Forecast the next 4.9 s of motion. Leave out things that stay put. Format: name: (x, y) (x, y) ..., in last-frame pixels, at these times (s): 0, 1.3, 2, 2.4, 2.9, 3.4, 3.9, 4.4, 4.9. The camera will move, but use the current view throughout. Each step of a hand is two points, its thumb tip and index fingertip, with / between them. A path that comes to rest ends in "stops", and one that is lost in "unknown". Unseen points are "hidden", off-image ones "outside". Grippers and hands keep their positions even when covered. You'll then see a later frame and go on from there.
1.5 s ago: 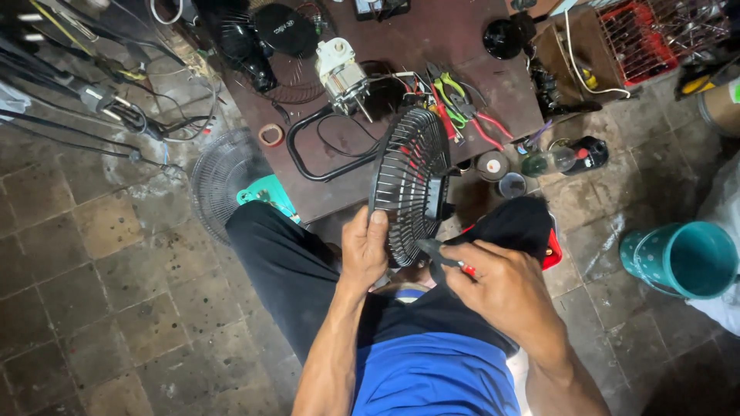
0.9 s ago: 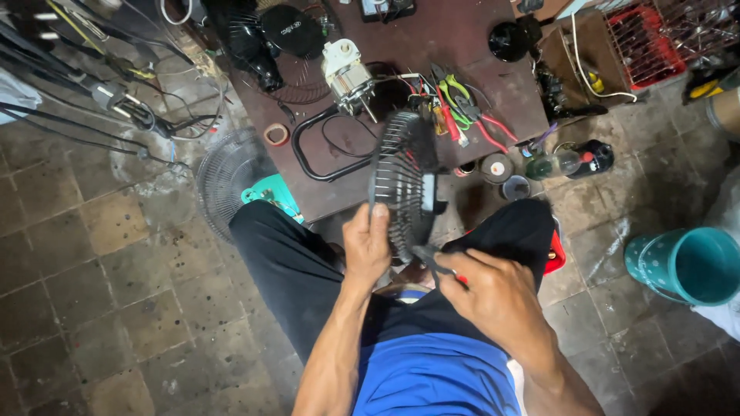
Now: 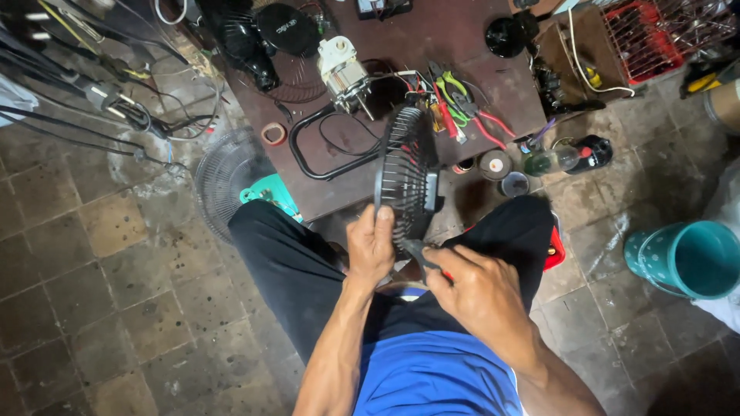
black plastic fan grille: (408, 183) (421, 185) (408, 177) (419, 181) (417, 182) (420, 182) (420, 182) (424, 184) (407, 181)
dark gray sandpaper with red tool: (421, 254) (431, 243) (450, 237) (434, 236) (451, 237) (443, 232) (448, 231) (442, 232) (449, 240)
left hand: (387, 212)/(391, 226) (389, 211)/(395, 237) (383, 209)/(389, 222) (393, 209)/(397, 235) (387, 207)/(391, 233) (397, 213)/(397, 238) (393, 212)/(411, 215) (399, 216)/(414, 215) (369, 208)/(392, 205)
right hand: (434, 273)/(428, 255) (438, 256)/(435, 257) (466, 257)/(461, 239) (444, 252)/(439, 246) (467, 255)/(459, 248) (457, 246)/(450, 237) (464, 249)/(455, 238) (451, 248)/(444, 237) (463, 259)/(456, 249)

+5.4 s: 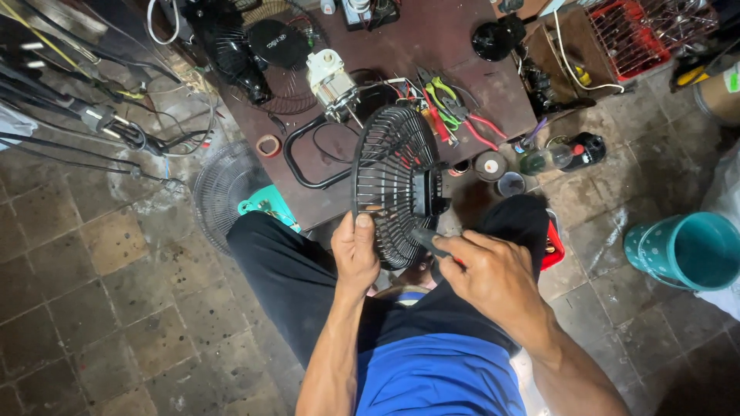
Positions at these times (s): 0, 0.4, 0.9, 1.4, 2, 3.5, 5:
black plastic fan grille: (397, 186) (396, 185) (390, 179) (393, 181) (385, 174) stops
left hand: (363, 214)/(385, 212) (370, 217)/(388, 225) (356, 208)/(373, 227) (358, 211)/(374, 232) (353, 208)/(370, 232) (354, 208)/(371, 232) (365, 214)/(378, 238)

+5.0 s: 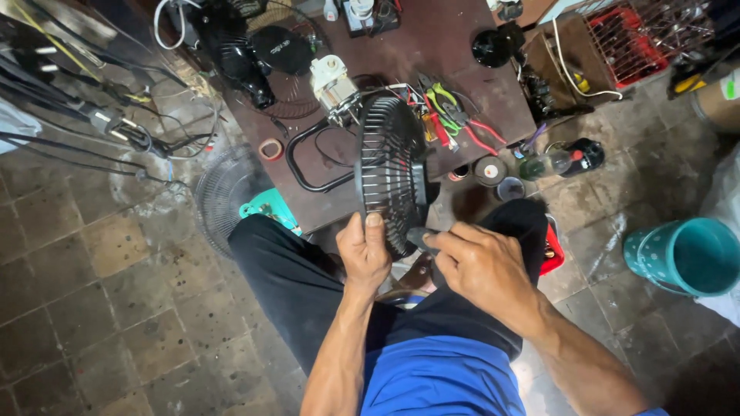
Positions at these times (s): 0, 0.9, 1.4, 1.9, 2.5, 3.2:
black plastic fan grille: (392, 176) (393, 149) (389, 163) (404, 176) (408, 187) (396, 180)
dark gray sandpaper with red tool: (422, 239) (441, 229) (427, 231) (429, 237) (444, 252) (448, 268)
left hand: (370, 213)/(382, 238) (374, 224)/(392, 211) (366, 216)/(375, 208) (394, 223)/(383, 228) (406, 239)/(391, 238) (396, 233)/(382, 227)
right hand: (441, 248)/(439, 254) (456, 225)/(456, 207) (436, 225)/(434, 204) (430, 233)/(424, 216) (443, 242)/(431, 223) (449, 254)/(440, 238)

